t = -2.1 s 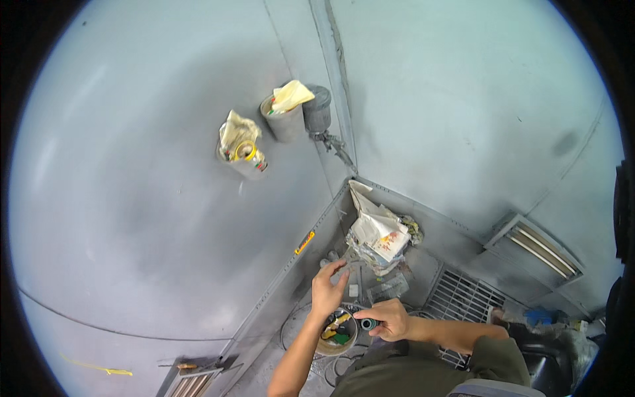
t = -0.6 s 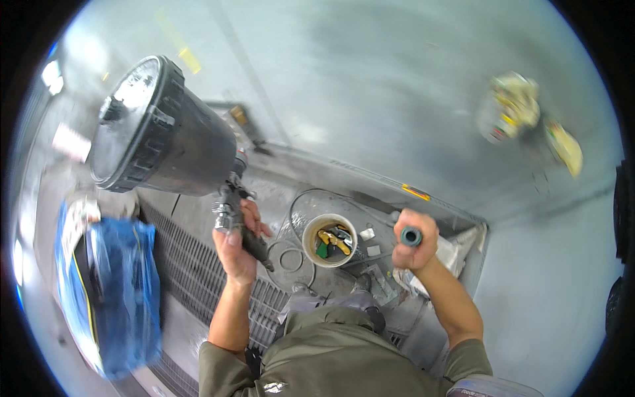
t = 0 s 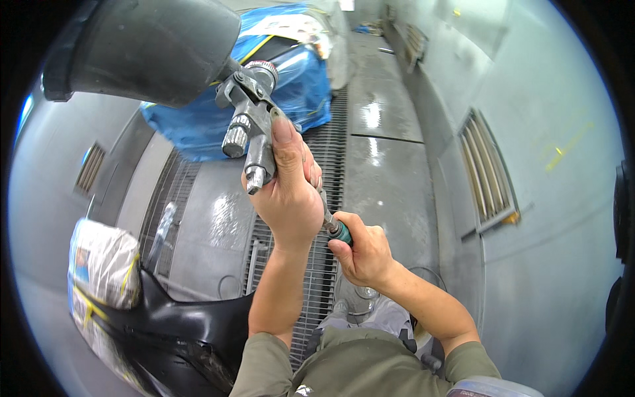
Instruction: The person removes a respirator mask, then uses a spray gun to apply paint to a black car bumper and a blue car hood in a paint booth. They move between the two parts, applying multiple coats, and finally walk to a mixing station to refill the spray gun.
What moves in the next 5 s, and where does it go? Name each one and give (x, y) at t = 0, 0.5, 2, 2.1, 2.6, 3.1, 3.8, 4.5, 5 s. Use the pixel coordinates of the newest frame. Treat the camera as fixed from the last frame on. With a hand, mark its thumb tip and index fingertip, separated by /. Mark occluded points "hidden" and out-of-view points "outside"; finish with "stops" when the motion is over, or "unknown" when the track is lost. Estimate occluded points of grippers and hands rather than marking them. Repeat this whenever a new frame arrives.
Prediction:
gray spray gun with paint cup: (203, 69) (242, 50) (283, 170) (287, 164) (292, 156) (286, 151) (276, 197) (180, 359) outside
air hose with green coupler: (339, 233) (380, 215) (373, 160) (374, 154) (374, 152) (368, 156) (360, 179) (297, 263) (234, 293)
left hand: (279, 118)/(302, 143) (313, 87)/(305, 93) (310, 175)/(316, 180) (312, 171)/(317, 176) (315, 170)/(319, 175) (312, 165)/(309, 175) (313, 192)/(309, 196) (339, 244)/(313, 237) (308, 240)/(304, 235)
right hand: (325, 242)/(334, 219) (351, 174)/(327, 165) (310, 167)/(306, 170) (310, 163)/(305, 166) (313, 162)/(309, 167) (310, 172)/(298, 168) (306, 202)/(288, 192) (191, 300)/(199, 310) (150, 371)/(160, 369)

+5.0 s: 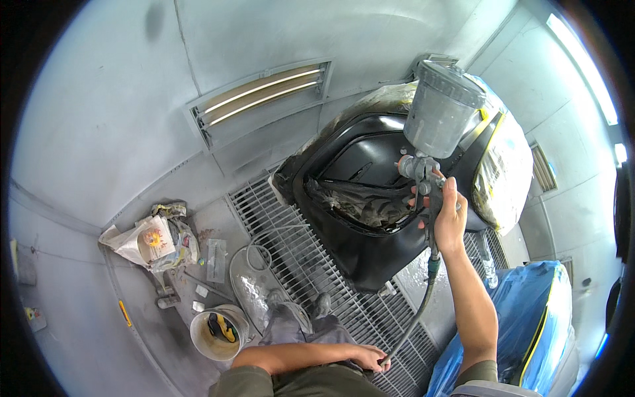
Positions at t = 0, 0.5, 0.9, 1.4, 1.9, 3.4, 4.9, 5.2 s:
gray spray gun with paint cup: (431, 147) (363, 174) (402, 145) (412, 124) (470, 113) (431, 141) (443, 143) (305, 157)
air hose with green coupler: (419, 313) (404, 312) (423, 296) (432, 298) (447, 299) (467, 315) (464, 319) (415, 310)
left hand: (381, 372)/(385, 369) (381, 376)/(385, 374) (391, 368)/(398, 364) (393, 368)/(401, 364) (389, 365)/(403, 359) (389, 382)/(398, 374) (390, 376)/(406, 368) (378, 379)/(389, 366)
right hand: (453, 176)/(430, 169) (383, 190)/(375, 190) (419, 164)/(409, 165) (427, 144)/(417, 145) (482, 131)/(469, 140) (453, 153)/(446, 164) (466, 161)/(459, 168) (338, 171)/(335, 172)

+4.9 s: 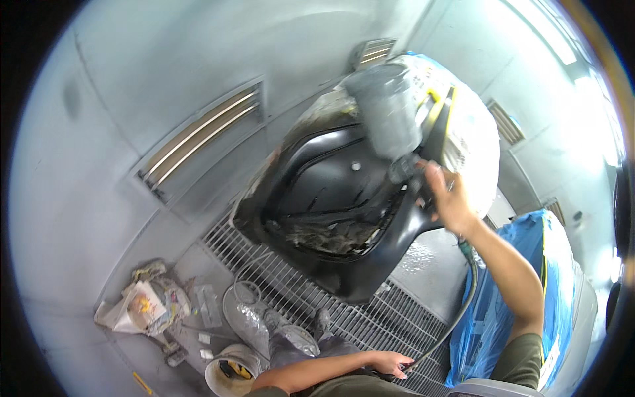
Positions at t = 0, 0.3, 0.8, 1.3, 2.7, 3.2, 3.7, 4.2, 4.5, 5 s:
gray spray gun with paint cup: (397, 149) (252, 210) (428, 104) (217, 235) (435, 190) (445, 218) (513, 233) (480, 219) (515, 255) (462, 256)
air hose with green coupler: (458, 318) (407, 320) (438, 307) (387, 347) (493, 357) (466, 358) (458, 365) (445, 357) (442, 367) (433, 369)
left hand: (404, 379)/(417, 366) (394, 382)/(401, 366) (389, 382)/(405, 365) (377, 383)/(385, 367) outside/(412, 390) (384, 389)/(396, 380) (358, 373)/(366, 364) (351, 370)/(357, 362) (343, 366)/(349, 356) (327, 358)/(331, 349)
right hand: (426, 165)/(420, 170) (288, 218)/(288, 214) (438, 122)/(431, 136) (241, 255)/(257, 241) (472, 197)/(460, 210) (478, 233)/(461, 235) (519, 255)/(502, 250) (492, 249)/(472, 241) (515, 275)/(500, 267) (473, 282)/(453, 273)

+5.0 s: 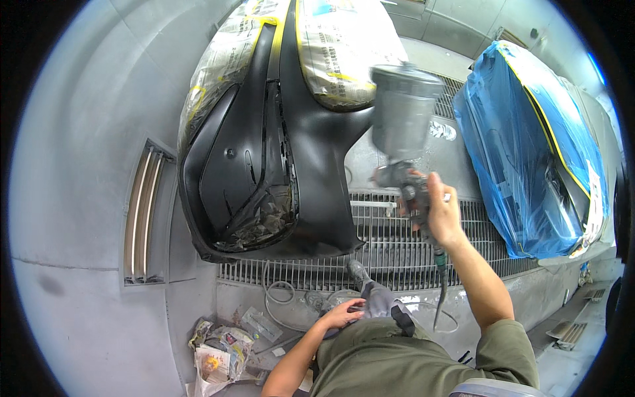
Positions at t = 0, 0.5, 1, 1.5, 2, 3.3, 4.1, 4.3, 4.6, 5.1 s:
gray spray gun with paint cup: (401, 151) (388, 199) (375, 184) (370, 282) (382, 235) (401, 179) (332, 273) (409, 264) (403, 273) (236, 291)
air hose with green coupler: (442, 298) (439, 302) (464, 285) (473, 226) (477, 258) (449, 281) (393, 357) (364, 354) (356, 353) (338, 353)
left hand: (363, 314)/(365, 302) (345, 315)/(344, 304) (346, 319)/(344, 309) (337, 332)/(334, 321) (340, 328)/(335, 320) (319, 316)/(315, 308) (244, 318)/(246, 312) (238, 323)/(239, 316) (226, 315)/(227, 309) (214, 310)/(215, 305)
right hand: (432, 173)/(407, 174) (424, 213)/(400, 214) (420, 221)/(415, 188) (398, 281)/(384, 257) (411, 245)/(402, 213) (423, 202)/(407, 199) (356, 302)/(344, 288) (409, 291)/(399, 276) (402, 298)/(397, 285) (251, 322)/(255, 304)

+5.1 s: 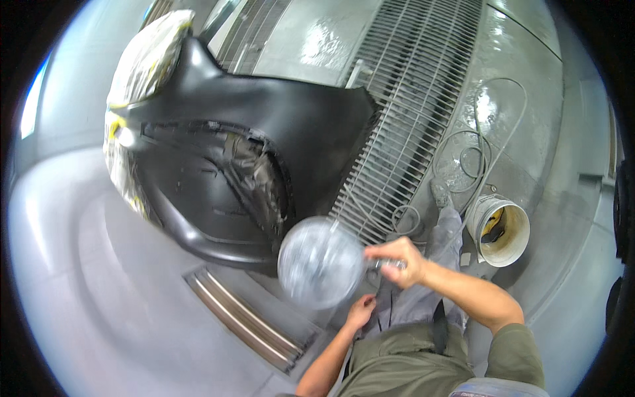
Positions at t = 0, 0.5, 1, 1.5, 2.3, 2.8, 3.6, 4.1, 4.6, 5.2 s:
gray spray gun with paint cup: (335, 262) (429, 102) (382, 58) (371, 41) (395, 48) (395, 210) (435, 119) (380, 299) (360, 242) (231, 276)
air hose with green coupler: (484, 179) (466, 209) (468, 152) (488, 114) (476, 131) (484, 147) (474, 179) (457, 198) (448, 275) (318, 367)
left hand: (375, 301)/(372, 296) (370, 309)/(368, 305) (404, 291)/(402, 288) (407, 296)/(404, 294) (415, 294)/(413, 291) (407, 291)/(406, 287) (393, 316)/(391, 312) (393, 304)/(391, 298) (400, 283)/(399, 275) (394, 265)/(394, 259)
right hand: (384, 267)/(366, 248) (446, 121)/(433, 122) (418, 63)/(395, 78) (396, 39)/(391, 63) (415, 55)/(416, 70) (421, 222)/(406, 213) (441, 140)/(429, 147) (398, 296)/(385, 274) (391, 273)/(386, 262) (240, 300)/(238, 273)

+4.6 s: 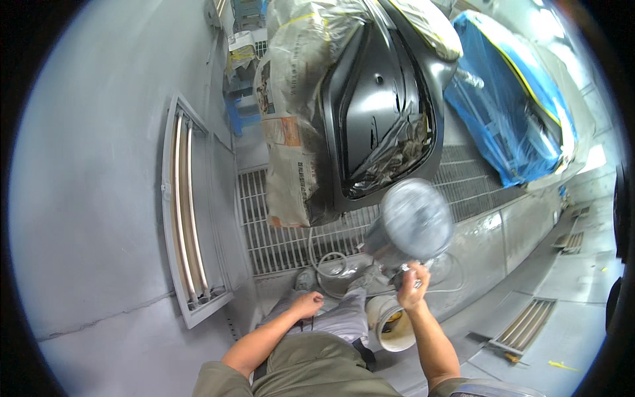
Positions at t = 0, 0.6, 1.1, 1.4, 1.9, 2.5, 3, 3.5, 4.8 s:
gray spray gun with paint cup: (401, 241) (375, 169) (412, 173) (446, 168) (422, 153) (435, 108) (454, 38) outside (498, 178)
air hose with green coupler: (451, 290) (436, 287) (454, 303) (475, 296) (498, 279) (525, 238) (536, 228) (494, 204) (433, 315)
left hand: (323, 302)/(321, 297) (328, 286)/(327, 282) (320, 291)/(318, 288) (324, 293)/(322, 289) (358, 289)/(355, 284) (422, 277)/(419, 272) (443, 262)/(440, 232) (446, 296)/(454, 282) (366, 303)/(367, 295)
right hand: (404, 274)/(405, 266) (415, 194)/(406, 178) (444, 188)/(427, 191) (467, 191)/(462, 189) (451, 183)/(450, 173) (468, 128)/(464, 116) (486, 51)/(473, 69) outside/(440, 20) (498, 199)/(491, 209)

